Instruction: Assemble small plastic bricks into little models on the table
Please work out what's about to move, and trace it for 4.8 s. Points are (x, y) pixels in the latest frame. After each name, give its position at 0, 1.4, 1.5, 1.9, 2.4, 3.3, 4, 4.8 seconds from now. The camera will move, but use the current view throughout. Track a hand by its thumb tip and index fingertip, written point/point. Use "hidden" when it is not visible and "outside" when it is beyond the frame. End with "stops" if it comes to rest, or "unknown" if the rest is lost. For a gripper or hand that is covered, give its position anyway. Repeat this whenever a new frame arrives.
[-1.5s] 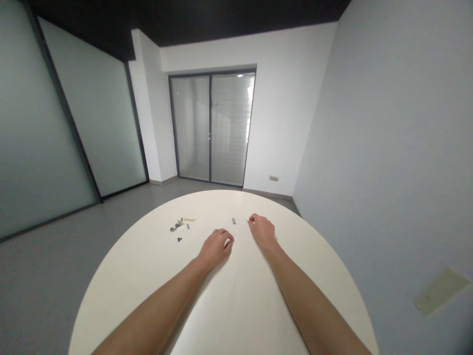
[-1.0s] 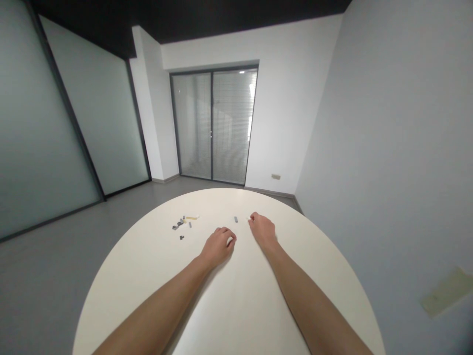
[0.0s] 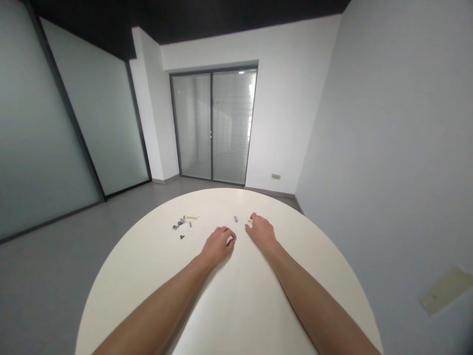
flat gray brick: (191, 224) (191, 224) hidden hidden hidden (236, 239) stops
left hand: (233, 240)/(236, 240) (215, 229)/(214, 222) (214, 228)/(208, 221) (216, 228)/(206, 225) (236, 241)/(239, 234) (233, 241)/(235, 237) (233, 236)/(235, 235) (232, 236)/(235, 235)
right hand: (249, 224)/(251, 221) (250, 237)/(249, 232) (251, 236)/(249, 231) (250, 236)/(249, 231) (250, 237)/(248, 232) (241, 240)/(240, 240) (242, 237)/(242, 236) (243, 236)/(242, 237)

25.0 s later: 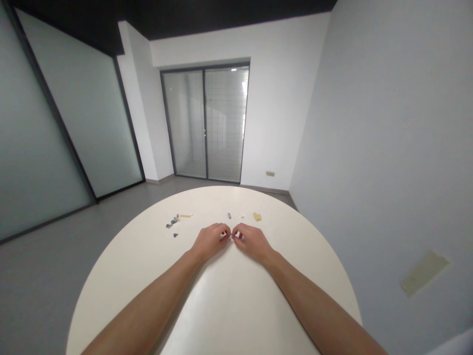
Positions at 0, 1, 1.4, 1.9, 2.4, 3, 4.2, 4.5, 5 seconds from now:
flat gray brick: (231, 234) (231, 234) (230, 236) (231, 235) (230, 233) (227, 225) (228, 216) stops
left hand: (227, 236)/(229, 235) (224, 235)/(229, 234) (222, 234)/(224, 232) (222, 233)/(224, 233) (223, 233)/(224, 233) (223, 233)/(223, 232) (221, 233)/(222, 231) (220, 233)/(222, 232) (213, 229)/(211, 225)
right hand: (236, 237)/(233, 236) (236, 237)/(233, 234) (236, 236)/(234, 237) (238, 235)/(235, 237) (237, 236)/(232, 237) (232, 234)/(226, 229) (232, 226)/(227, 220) (231, 225)/(226, 218) (236, 230)/(233, 224)

